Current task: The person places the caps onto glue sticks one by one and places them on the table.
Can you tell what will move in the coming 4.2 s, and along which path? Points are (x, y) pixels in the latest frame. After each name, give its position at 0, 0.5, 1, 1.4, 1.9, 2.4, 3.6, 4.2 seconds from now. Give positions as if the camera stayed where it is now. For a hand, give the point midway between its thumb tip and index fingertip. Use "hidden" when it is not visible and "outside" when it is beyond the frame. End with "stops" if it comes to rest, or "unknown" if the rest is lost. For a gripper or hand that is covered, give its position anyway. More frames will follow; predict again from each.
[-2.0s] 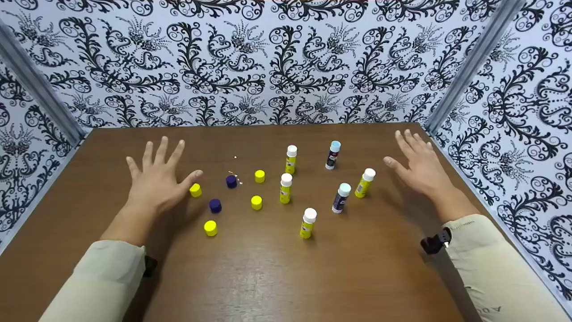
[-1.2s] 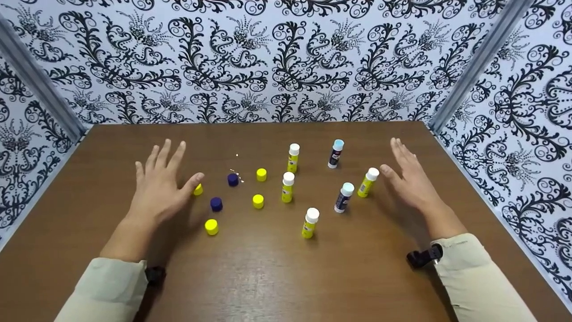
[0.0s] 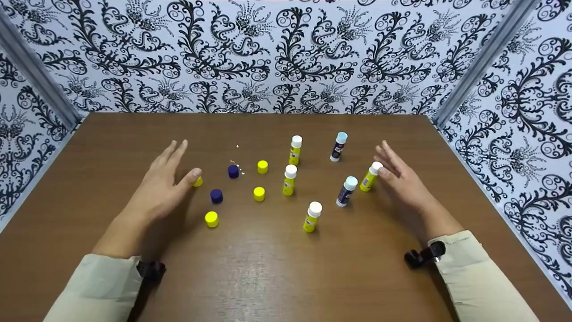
right hand: (382, 158) (379, 160) (374, 166) (372, 168) (370, 172) (368, 175) stops

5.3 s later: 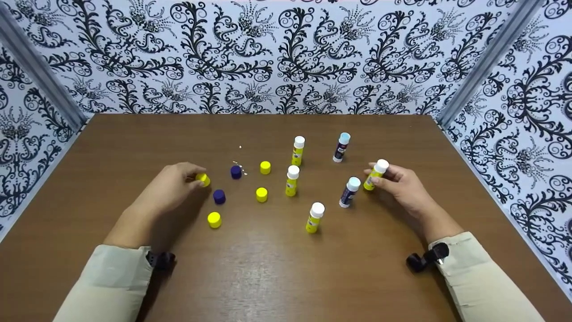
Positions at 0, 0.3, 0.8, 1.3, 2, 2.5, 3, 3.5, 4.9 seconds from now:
yellow glue stick cap: (203, 180) (205, 178) (208, 177) (212, 177) (225, 176) (233, 167) (241, 163) (249, 159) (267, 170)
yellow glue stick: (375, 175) (377, 174) (379, 172) (378, 171) (375, 170) (374, 166) (365, 162) (351, 161) (340, 176)
left hand: (206, 179) (207, 178) (212, 178) (215, 176) (230, 176) (238, 170) (245, 167) (253, 163) (269, 176)
right hand: (372, 175) (373, 173) (374, 171) (373, 171) (371, 171) (371, 167) (362, 162) (348, 161) (336, 177)

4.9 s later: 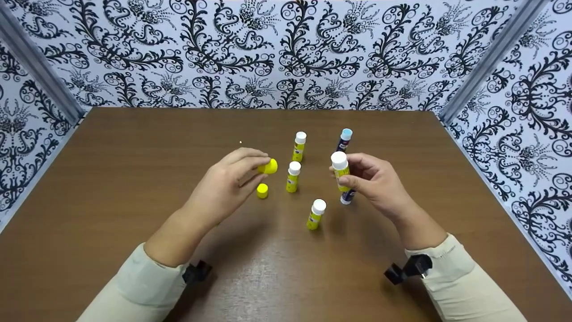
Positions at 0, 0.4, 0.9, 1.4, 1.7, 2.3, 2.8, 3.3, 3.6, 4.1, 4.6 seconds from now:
yellow glue stick cap: (269, 166) (273, 169) (278, 174) (283, 180) (287, 184) (292, 189) (294, 192) (296, 195) (292, 197) (295, 200) (296, 201)
yellow glue stick: (342, 173) (340, 176) (336, 180) (330, 185) (328, 188) (325, 193) (322, 197) (321, 199) (318, 201) stops
left hand: (270, 172) (274, 175) (278, 181) (284, 188) (288, 191) (292, 197) (295, 200) (296, 203) (294, 206) stops
right hand: (338, 174) (337, 177) (331, 182) (326, 188) (322, 192) (319, 197) (315, 202) (313, 204) stops

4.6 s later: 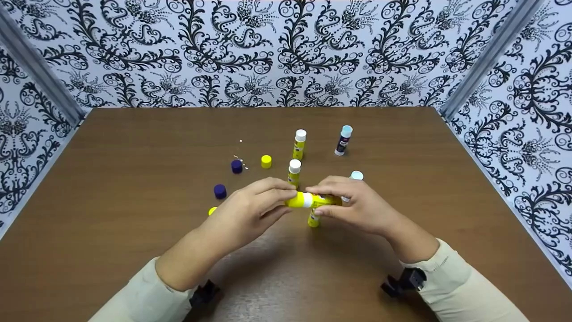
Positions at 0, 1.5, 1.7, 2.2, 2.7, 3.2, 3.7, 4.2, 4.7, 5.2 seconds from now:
yellow glue stick cap: (296, 199) (298, 203) (299, 203) (304, 205) stops
left hand: (296, 207) (300, 213) stops

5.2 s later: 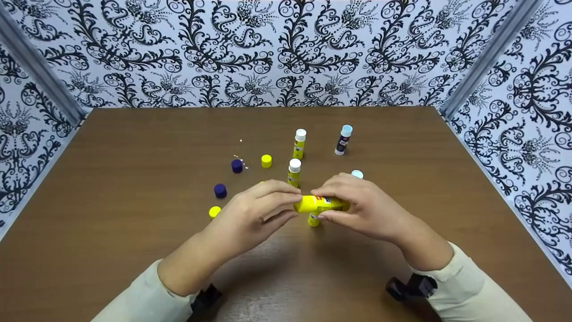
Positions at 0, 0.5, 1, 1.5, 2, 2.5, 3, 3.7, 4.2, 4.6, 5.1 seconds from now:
yellow glue stick cap: (307, 204) (312, 193) (326, 178) (342, 148) (353, 122) (369, 112) (380, 105) (385, 103) (391, 102) (392, 104) (392, 108)
yellow glue stick: (329, 204) (335, 193) (346, 178) (358, 152) (363, 132) (373, 125) (380, 123) (384, 122) (388, 120) (388, 122) (386, 125)
left hand: (302, 212) (288, 204) (280, 203) (272, 201) (270, 200) (268, 199) (266, 197) (258, 189) (253, 185) (249, 183) (246, 182)
right hand: (317, 209) (324, 200) (335, 182) (349, 155) (356, 134) (368, 124) (377, 120) (381, 118) (385, 117) stops

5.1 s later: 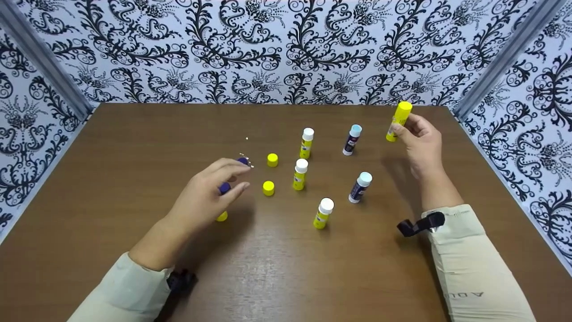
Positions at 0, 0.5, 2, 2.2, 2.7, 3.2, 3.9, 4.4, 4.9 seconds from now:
yellow glue stick cap: (404, 108) (403, 112) (394, 120) (394, 121) (392, 123) stops
yellow glue stick: (397, 126) (395, 128) (386, 136) stops
left hand: (252, 182) (248, 180) (241, 178) (241, 178) (239, 179) (234, 179) (231, 184) (230, 188) (231, 189)
right hand: (396, 122) (395, 124) (386, 132) (386, 133) stops

